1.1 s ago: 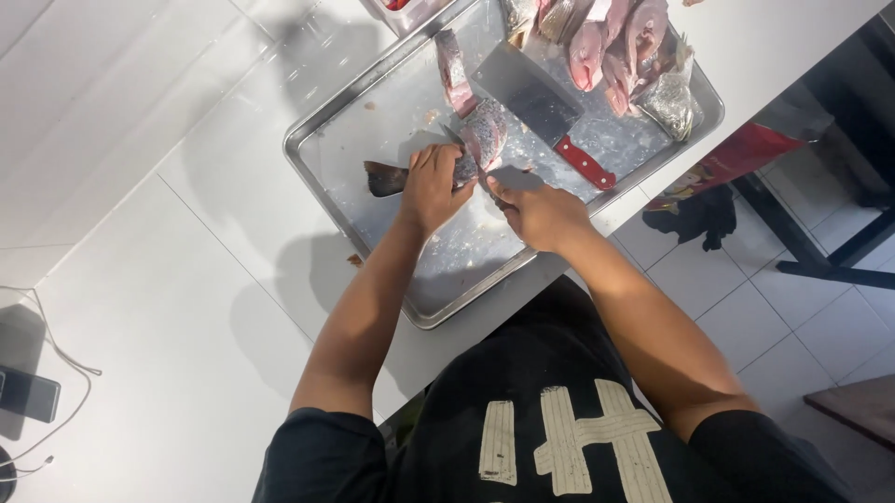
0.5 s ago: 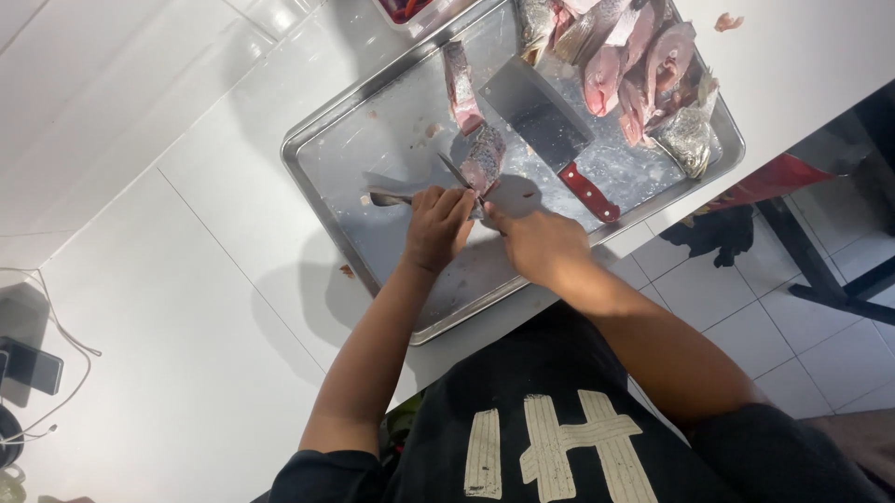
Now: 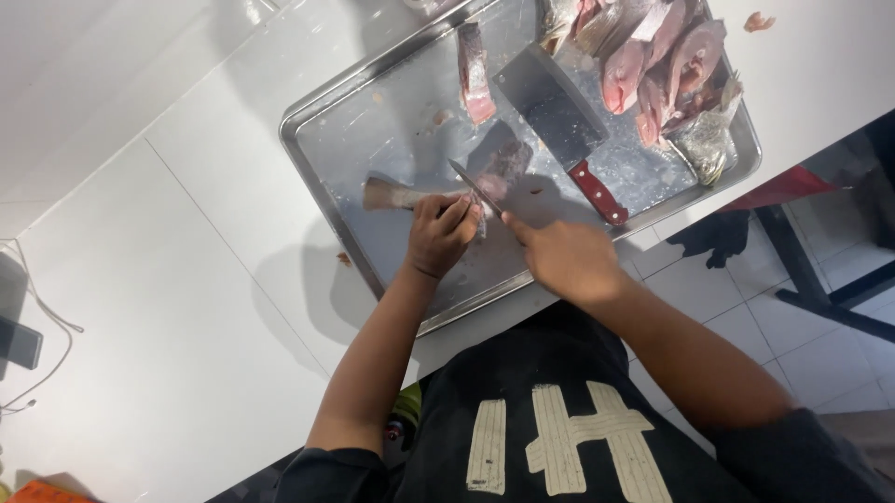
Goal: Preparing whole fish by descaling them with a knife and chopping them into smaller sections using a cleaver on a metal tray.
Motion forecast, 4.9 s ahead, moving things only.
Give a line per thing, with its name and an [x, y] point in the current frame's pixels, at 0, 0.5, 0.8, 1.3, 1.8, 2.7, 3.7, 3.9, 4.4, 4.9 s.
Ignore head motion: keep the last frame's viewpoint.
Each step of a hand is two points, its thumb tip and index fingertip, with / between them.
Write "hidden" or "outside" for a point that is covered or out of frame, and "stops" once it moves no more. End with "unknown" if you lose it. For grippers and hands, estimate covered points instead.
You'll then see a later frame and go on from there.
small knife with a wooden handle: [484, 197] [480, 190] [479, 184] [475, 178] [477, 181] [471, 183] [464, 160] [459, 159] [460, 165] [481, 186]
fish tail section: [454, 196] [451, 201] [448, 175] [451, 173] [452, 190] [442, 191] [438, 190] [432, 183] [435, 185] [440, 183]
left hand: [474, 206]/[476, 212] [459, 193]/[466, 182] [461, 184]/[456, 153] [464, 192]/[467, 167] [463, 200]/[468, 192] [456, 198]/[460, 190] [452, 199]/[461, 186] [446, 195]/[451, 176] [450, 195]/[451, 176] [453, 206]/[451, 178]
right hand: [530, 251]/[510, 233] [512, 248]/[496, 222] [502, 246]/[487, 220] [503, 242]/[489, 223] [517, 246]/[498, 222] [503, 248]/[488, 224] [477, 215]/[464, 187] [468, 212]/[453, 183] [477, 219]/[460, 200] [508, 238]/[489, 220]

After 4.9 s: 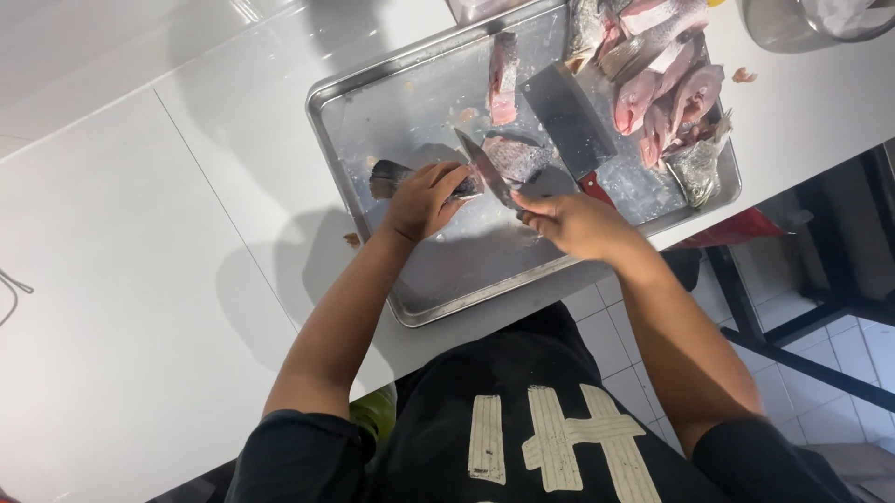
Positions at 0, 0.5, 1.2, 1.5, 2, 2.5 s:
small knife with a wooden handle: [496, 182] [520, 203] [550, 230] stops
fish tail section: [459, 173] [458, 185] [448, 190] [446, 202] [453, 218] [462, 262]
left hand: [469, 197]/[471, 169] [451, 208]/[471, 180] [451, 205]/[450, 175] [445, 222]/[436, 192] [448, 221]/[449, 213] [453, 254]/[438, 249]
right hand: [532, 224]/[512, 208] [511, 202]/[496, 159] [495, 200]/[467, 183] [492, 214]/[470, 202] [477, 232]/[454, 213] [509, 277]/[465, 267]

